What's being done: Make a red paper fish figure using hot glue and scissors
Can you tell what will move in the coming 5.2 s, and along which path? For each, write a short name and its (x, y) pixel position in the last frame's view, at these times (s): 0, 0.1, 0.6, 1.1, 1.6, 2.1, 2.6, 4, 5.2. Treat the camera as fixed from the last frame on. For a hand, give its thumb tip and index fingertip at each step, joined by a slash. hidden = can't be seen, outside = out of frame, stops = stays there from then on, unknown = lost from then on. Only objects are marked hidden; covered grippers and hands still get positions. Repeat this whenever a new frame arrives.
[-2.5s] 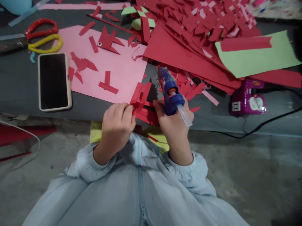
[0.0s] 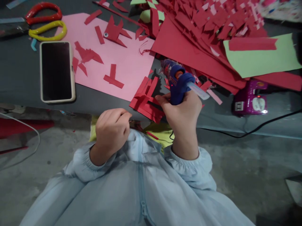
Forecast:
blue hot glue gun: (178, 80) (178, 80) (175, 83) (174, 89) (171, 95) (173, 93) (170, 94) (181, 92) (179, 96)
woven red paper strips: (146, 100) (146, 100) (147, 101) (145, 104) (142, 107) stops
left hand: (122, 118)/(131, 117) (122, 118)/(130, 118) (138, 123)/(145, 112) (136, 122)/(140, 115) (131, 120)/(136, 115) (132, 116)/(137, 111) (135, 102)/(140, 99) (134, 108)/(137, 106) (134, 110)/(138, 105)
right hand: (156, 95)/(165, 94) (156, 96)/(165, 94) (155, 97)/(165, 98) (152, 102)/(164, 104) (149, 107)/(160, 108) (153, 105)/(162, 107) (153, 108)/(161, 103) (165, 101)/(170, 99) (179, 108)/(181, 95)

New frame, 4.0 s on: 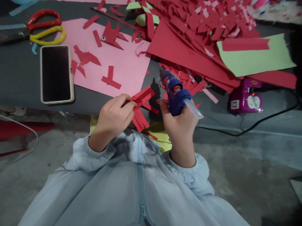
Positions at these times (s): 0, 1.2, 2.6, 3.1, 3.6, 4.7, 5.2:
blue hot glue gun: (176, 92) (174, 96) (175, 104) stops
left hand: (131, 108)/(135, 107) (132, 110)/(135, 105) (136, 110)/(135, 110) (135, 111)/(140, 104) (136, 109)/(137, 109) (133, 112)/(139, 103) (126, 112)/(131, 99)
right hand: (161, 101)/(166, 99) (175, 107)/(177, 95) (134, 96)/(134, 98) (130, 94)/(137, 95) (135, 96)/(127, 94) (129, 91)/(134, 93) (136, 97)/(135, 97)

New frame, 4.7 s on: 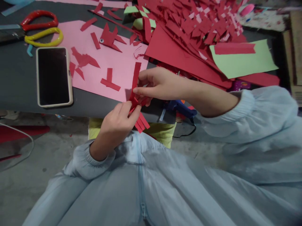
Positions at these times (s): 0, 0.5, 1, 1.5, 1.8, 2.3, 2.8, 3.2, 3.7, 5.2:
woven red paper strips: (139, 104) (136, 109) (133, 112) (133, 112) (134, 110) (133, 111) (133, 111) (133, 111) (132, 112) (137, 109)
left hand: (133, 114)/(139, 105) (126, 114)/(131, 101) (123, 112)/(125, 99) (120, 117)/(127, 111) (125, 117)/(130, 111) (125, 117)/(130, 109) (126, 117)/(130, 110) (127, 118)/(131, 112) (128, 120)/(132, 112) (125, 118)/(132, 111)
right hand: (129, 93)/(133, 95) (136, 99)/(135, 99) (137, 111)/(136, 110) (139, 114)/(139, 116) (141, 120)/(142, 122) (142, 123)/(138, 123) (141, 124)/(136, 123) (140, 131)/(137, 127) (144, 114)/(138, 109) (178, 124)/(176, 124)

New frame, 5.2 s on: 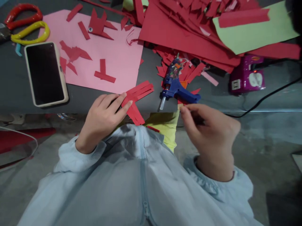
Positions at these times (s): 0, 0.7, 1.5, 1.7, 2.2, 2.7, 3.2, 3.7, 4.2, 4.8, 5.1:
blue hot glue gun: (174, 85) (172, 83) (172, 86) (177, 85) (210, 77) (238, 84) (230, 95) (250, 105) (264, 109) outside (282, 108)
woven red paper strips: (134, 100) (136, 97) (134, 94) (134, 94) (134, 94) (135, 94) (132, 83) (132, 83) (132, 83) (132, 83) (133, 87)
left hand: (123, 111)/(130, 103) (126, 106)/(132, 95) (133, 110)/(126, 97) (130, 113)/(130, 103) (128, 112)/(130, 104) (129, 116)/(133, 109) (142, 105)/(148, 99) (173, 85)/(171, 86) (185, 84)/(187, 79) (174, 76)/(170, 83) (168, 80)/(168, 75)
right hand: (179, 111)/(177, 112) (178, 96)/(178, 84) (176, 97)/(176, 91) (180, 97)/(179, 90) (195, 92)/(200, 84) (209, 96)/(213, 110) (208, 107)/(210, 122) (225, 117)/(211, 120) (238, 118)/(219, 121) (264, 116)/(240, 118) (248, 117)/(227, 114)

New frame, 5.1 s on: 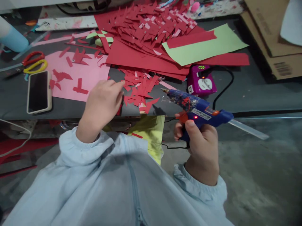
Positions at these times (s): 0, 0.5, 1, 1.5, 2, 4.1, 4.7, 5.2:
blue hot glue gun: (197, 110) (165, 112) (151, 110) (149, 110) (140, 115) hidden (132, 117) (150, 105)
woven red paper strips: (101, 99) (104, 104) stops
left hand: (120, 93)/(124, 89) (96, 121)/(103, 114) (100, 125)/(108, 117) (100, 124)/(107, 116) (98, 122)/(103, 111) (95, 121)/(102, 110) (96, 122)/(102, 111) (95, 122)/(103, 114)
right hand: (184, 119)/(175, 119) (152, 120)/(152, 123) (139, 119)/(142, 126) (138, 118)/(141, 126) (133, 123)/(135, 129) unknown

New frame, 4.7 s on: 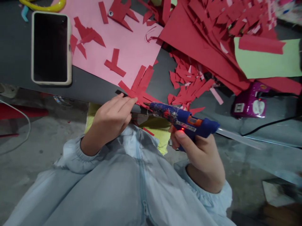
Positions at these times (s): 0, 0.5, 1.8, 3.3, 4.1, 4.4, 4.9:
blue hot glue gun: (184, 121) (230, 118) (206, 121) (202, 123) (203, 124) (202, 123) (201, 121)
left hand: (127, 112)/(137, 100) (127, 113)/(137, 105) (130, 115)/(148, 107) (130, 116)/(137, 100) (133, 117)/(142, 106) (132, 114)/(142, 100) (134, 117)/(140, 100)
right hand: (173, 132)/(172, 137) (207, 125)/(200, 130) (189, 130)/(183, 128) (186, 131)/(182, 131) (187, 132)/(182, 130) stops

